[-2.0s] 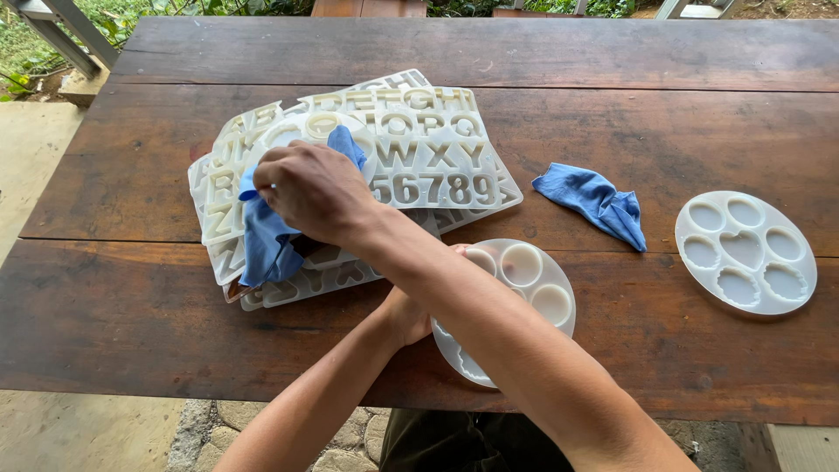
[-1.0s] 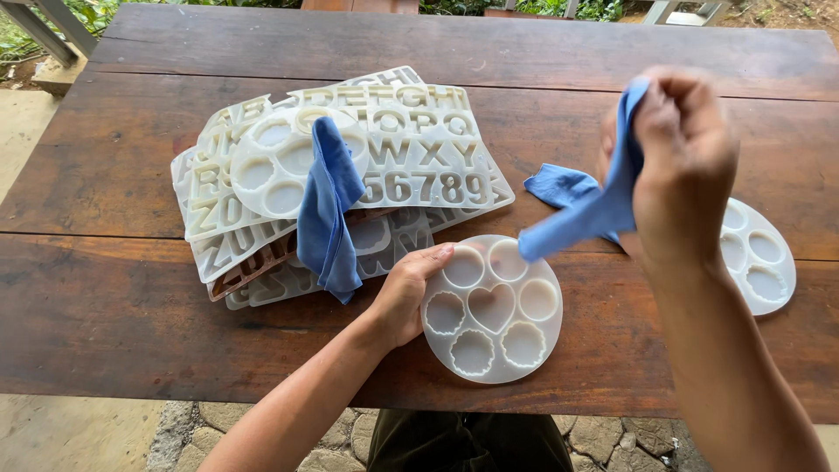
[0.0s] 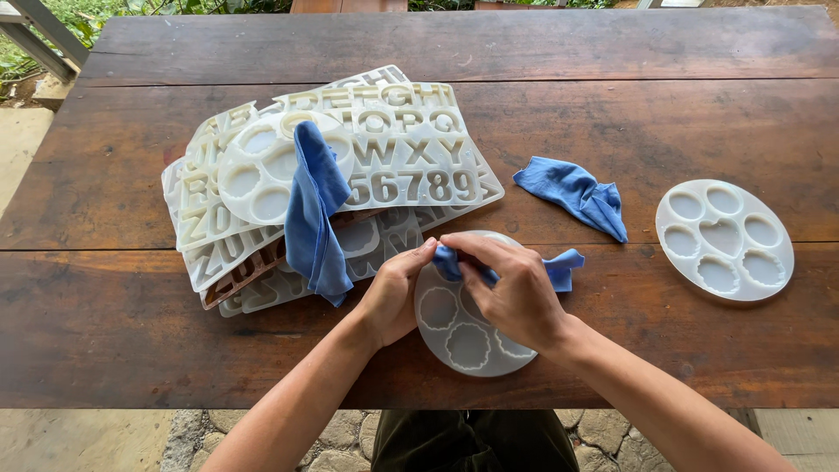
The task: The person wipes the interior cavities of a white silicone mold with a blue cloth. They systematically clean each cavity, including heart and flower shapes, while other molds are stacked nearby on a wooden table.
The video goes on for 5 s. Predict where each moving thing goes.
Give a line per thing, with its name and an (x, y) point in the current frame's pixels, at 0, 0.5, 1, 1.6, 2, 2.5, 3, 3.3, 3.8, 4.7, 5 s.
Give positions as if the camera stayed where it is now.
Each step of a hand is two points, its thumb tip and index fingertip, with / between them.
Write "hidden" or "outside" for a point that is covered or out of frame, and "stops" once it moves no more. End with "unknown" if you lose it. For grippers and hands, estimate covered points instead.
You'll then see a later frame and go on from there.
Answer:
blue cloth: (498, 269) (500, 266) (512, 263) (487, 263) (483, 262) (473, 264) (476, 263) (528, 287) (520, 325) (526, 329) (518, 343)
left hand: (433, 244)/(459, 246) (440, 240)/(471, 242) (447, 243)/(475, 240) (443, 245)/(469, 242) (445, 247)/(470, 243) (442, 246)/(467, 250) (442, 245)/(469, 253) (444, 245)/(468, 249) (443, 246)/(466, 245) (445, 246)/(471, 246) (437, 249)/(463, 253)
right hand: (461, 261)/(440, 239) (484, 265)/(475, 257) (489, 264)/(494, 216) (502, 241)/(502, 216) (488, 289)/(490, 289) (473, 287)/(475, 271) (476, 290)/(481, 261) (559, 293)/(559, 298) (521, 337)/(547, 334) (499, 262)/(507, 255) (465, 267)/(472, 261)

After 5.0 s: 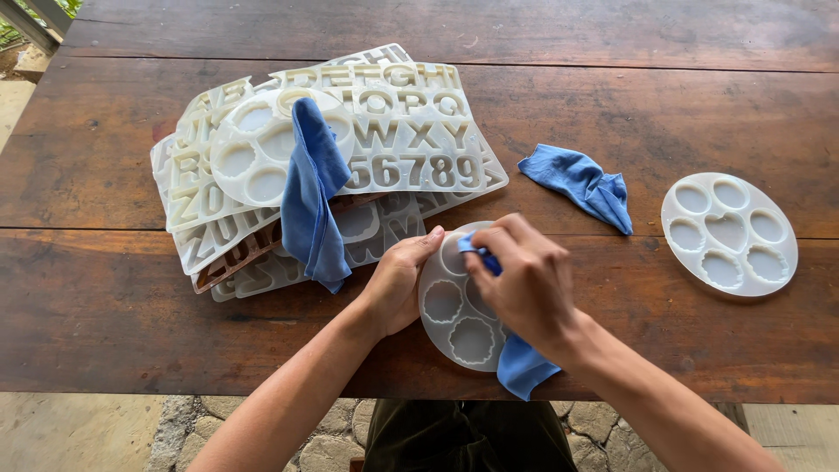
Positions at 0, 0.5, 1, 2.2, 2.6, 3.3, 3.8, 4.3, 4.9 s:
blue cloth: (520, 334) (512, 342) (509, 344) (514, 345) (515, 348) (519, 352) (512, 325) (485, 303) (495, 311)
left hand: (438, 237)/(465, 242) (436, 231)/(469, 237) (434, 243)/(458, 224) (420, 215)/(465, 218) (436, 231)/(459, 220) (439, 232)/(463, 221) (434, 231)/(459, 227) (419, 215)/(463, 220) (418, 217)/(459, 222)
right hand: (469, 256)/(475, 250) (440, 256)/(437, 250) (444, 278)/(439, 261) (441, 280)/(438, 256) (442, 286)/(442, 261) (462, 271)/(461, 265) (454, 239)/(451, 222) (446, 290)/(446, 235) (450, 293)/(460, 254)

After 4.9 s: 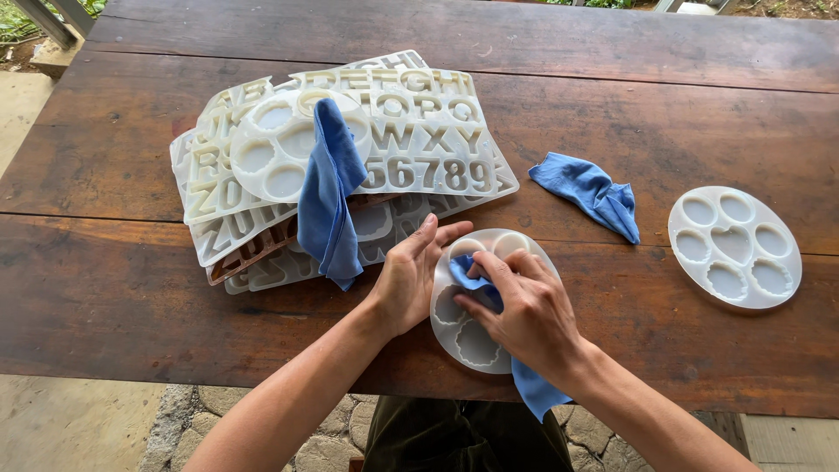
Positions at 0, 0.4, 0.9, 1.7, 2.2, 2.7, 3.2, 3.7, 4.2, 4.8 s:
blue cloth: (505, 315) (519, 331) (505, 319) (505, 319) (508, 325) (503, 307) (504, 322) (512, 327) (510, 335) (508, 337)
left hand: (432, 219)/(470, 227) (456, 263)/(476, 227) (442, 237)/(468, 227) (447, 236)/(469, 231) (450, 230)/(473, 223) (455, 231)/(477, 225) (443, 232)/(468, 228) (449, 229)/(470, 225) stops
right hand: (461, 296)/(473, 257) (475, 289)/(492, 232) (452, 323)/(467, 240) (463, 314)/(473, 226) (465, 327)/(484, 253) (443, 318)/(485, 228) (450, 337)/(468, 245) (462, 323)/(489, 236) (460, 344)/(488, 253) (460, 330)/(476, 249)

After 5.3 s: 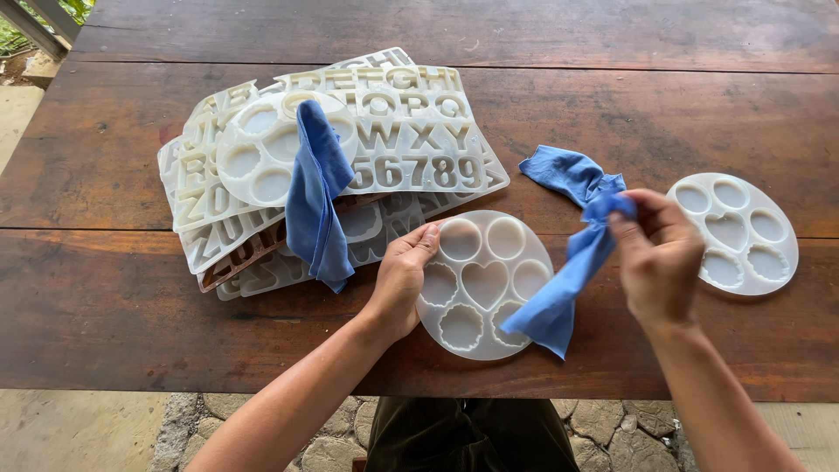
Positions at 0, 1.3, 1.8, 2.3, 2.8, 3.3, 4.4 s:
round white silicone mold: (485, 285) (497, 297) (489, 295) stops
blue cloth: (570, 278) (570, 299) (528, 268) (524, 267) (518, 263) (515, 260) (497, 246)
left hand: (438, 229)/(463, 224) (473, 243)/(494, 247) (458, 236)/(481, 236) (451, 234)/(474, 239) (449, 238)/(468, 235) (451, 237)/(471, 230) (452, 234)/(472, 227)
right hand: (612, 212)/(623, 196) (527, 215)/(526, 210) (496, 242)/(493, 231) (493, 244)/(483, 240) (491, 262)/(480, 255) (483, 251)/(470, 244) (487, 270)/(479, 261)

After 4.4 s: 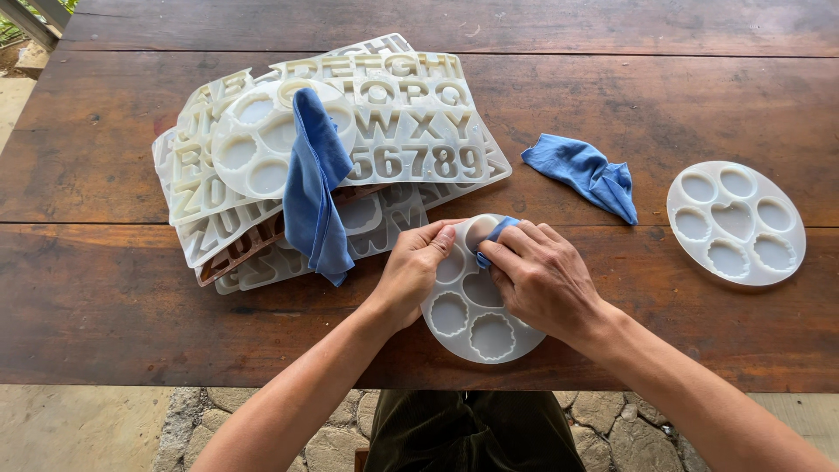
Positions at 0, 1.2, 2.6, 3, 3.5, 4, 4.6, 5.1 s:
blue cloth: (499, 237) (535, 235) (512, 219) (503, 220) (503, 225) (500, 228) (510, 221) (508, 218)
right hand: (489, 262)/(481, 253) (468, 272)/(481, 226) (483, 250)/(469, 214) (480, 267)/(462, 225) (490, 283)/(470, 244) (481, 284)/(459, 238) (514, 269)/(490, 224) (500, 253)/(483, 235)

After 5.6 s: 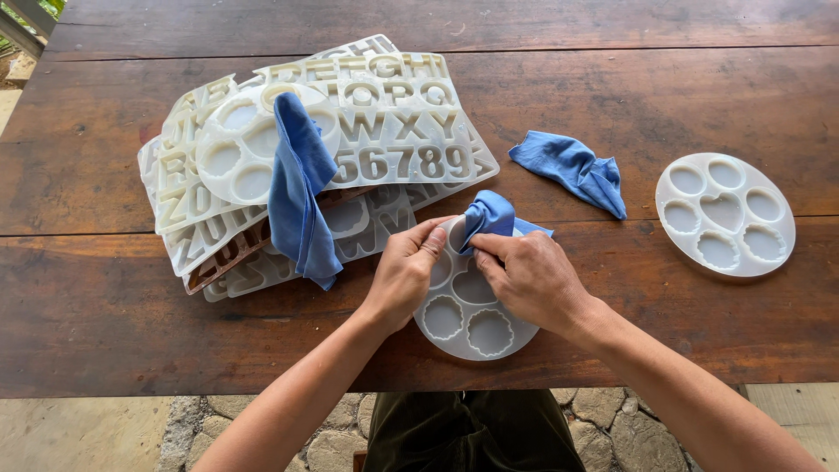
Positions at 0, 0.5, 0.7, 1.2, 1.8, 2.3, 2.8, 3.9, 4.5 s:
blue cloth: (494, 219) (488, 223) (486, 222) (485, 220) (485, 215) (487, 221) (492, 212) (477, 217) (475, 217)
right hand: (479, 252)/(461, 245) (474, 252)/(452, 241) (471, 256)/(451, 238) (475, 258)/(447, 232) (474, 258)/(449, 228) (471, 267)/(453, 235) (500, 263)/(475, 215) (464, 271)/(455, 229) (458, 271)/(463, 217)

